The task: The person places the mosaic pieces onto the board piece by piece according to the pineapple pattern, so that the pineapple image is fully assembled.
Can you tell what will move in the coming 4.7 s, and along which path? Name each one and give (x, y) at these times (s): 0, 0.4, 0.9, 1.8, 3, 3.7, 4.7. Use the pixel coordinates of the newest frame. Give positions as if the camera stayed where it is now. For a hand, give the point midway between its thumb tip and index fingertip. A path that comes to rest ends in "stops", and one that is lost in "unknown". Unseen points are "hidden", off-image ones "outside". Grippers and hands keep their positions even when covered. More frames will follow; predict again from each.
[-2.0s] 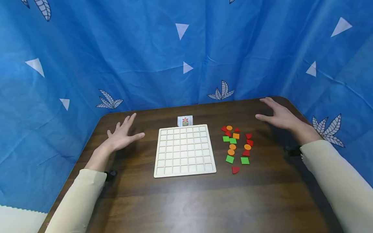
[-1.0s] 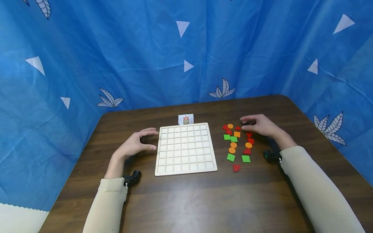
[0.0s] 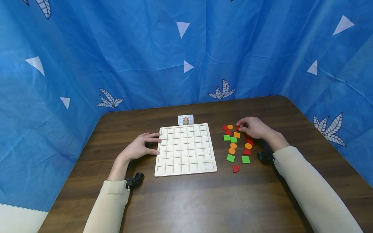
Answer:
red triangle mosaic piece: (238, 127) (230, 124) (197, 123) (184, 133) stops
right hand: (239, 128) (230, 123) (195, 124) (183, 134) (185, 136) (221, 132) (251, 134)

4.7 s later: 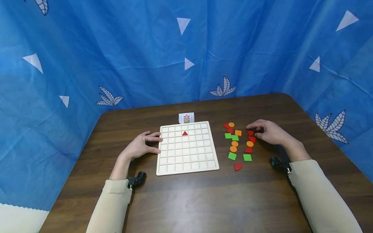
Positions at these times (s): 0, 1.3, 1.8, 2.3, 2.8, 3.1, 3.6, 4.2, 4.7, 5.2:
red quarter-circle mosaic piece: (251, 133) (249, 129) (223, 125) (192, 143) (193, 150) (193, 149) (193, 149) (192, 150) (191, 151) (184, 142)
right hand: (253, 132) (251, 131) (224, 127) (189, 132) (186, 144) (190, 152) (191, 153) (192, 154) (192, 154) (183, 142)

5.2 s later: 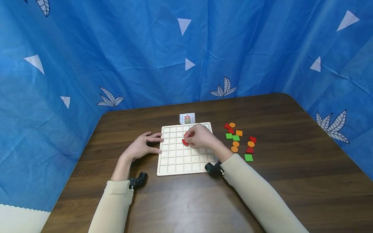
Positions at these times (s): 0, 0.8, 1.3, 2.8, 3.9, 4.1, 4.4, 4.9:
red quarter-circle mosaic piece: (185, 142) (178, 139) stops
orange square mosaic piece: (240, 133) (240, 133) (240, 133) (240, 133) (237, 132) (232, 130) (215, 129) (191, 133)
right hand: (184, 142) (178, 141) (180, 141) (237, 132) (239, 133) (232, 132) (215, 132) (191, 134)

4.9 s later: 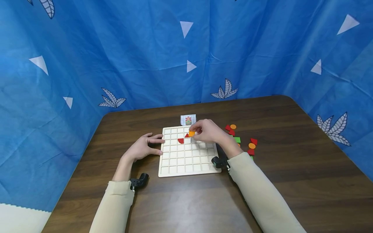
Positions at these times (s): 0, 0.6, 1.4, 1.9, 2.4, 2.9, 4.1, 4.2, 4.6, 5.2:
orange square mosaic piece: (192, 134) (188, 140) stops
right hand: (192, 135) (188, 141) (187, 142) (199, 142) (230, 141) (253, 144) (257, 144) stops

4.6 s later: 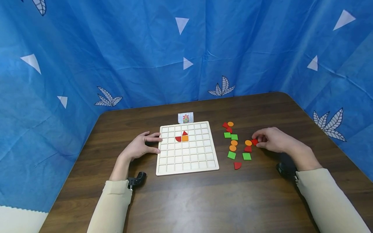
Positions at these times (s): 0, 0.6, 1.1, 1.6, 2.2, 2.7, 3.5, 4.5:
red quarter-circle mosaic piece: (255, 141) (256, 140) (249, 135) (224, 132) (196, 132) (192, 135) stops
right hand: (256, 144) (254, 144) (247, 138) (221, 135) (193, 135) (189, 139) (189, 139) (227, 146)

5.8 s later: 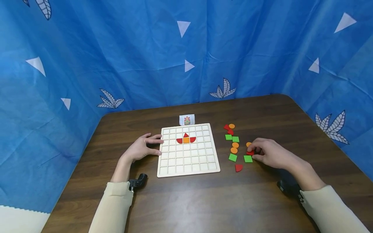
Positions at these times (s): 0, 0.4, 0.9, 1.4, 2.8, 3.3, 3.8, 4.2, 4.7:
red quarter-circle mosaic piece: (251, 153) (251, 152) (239, 145) (208, 141) (180, 147) stops
right hand: (252, 157) (252, 155) (238, 148) (207, 144) (179, 150) (183, 151) (206, 152) (223, 154) (242, 148)

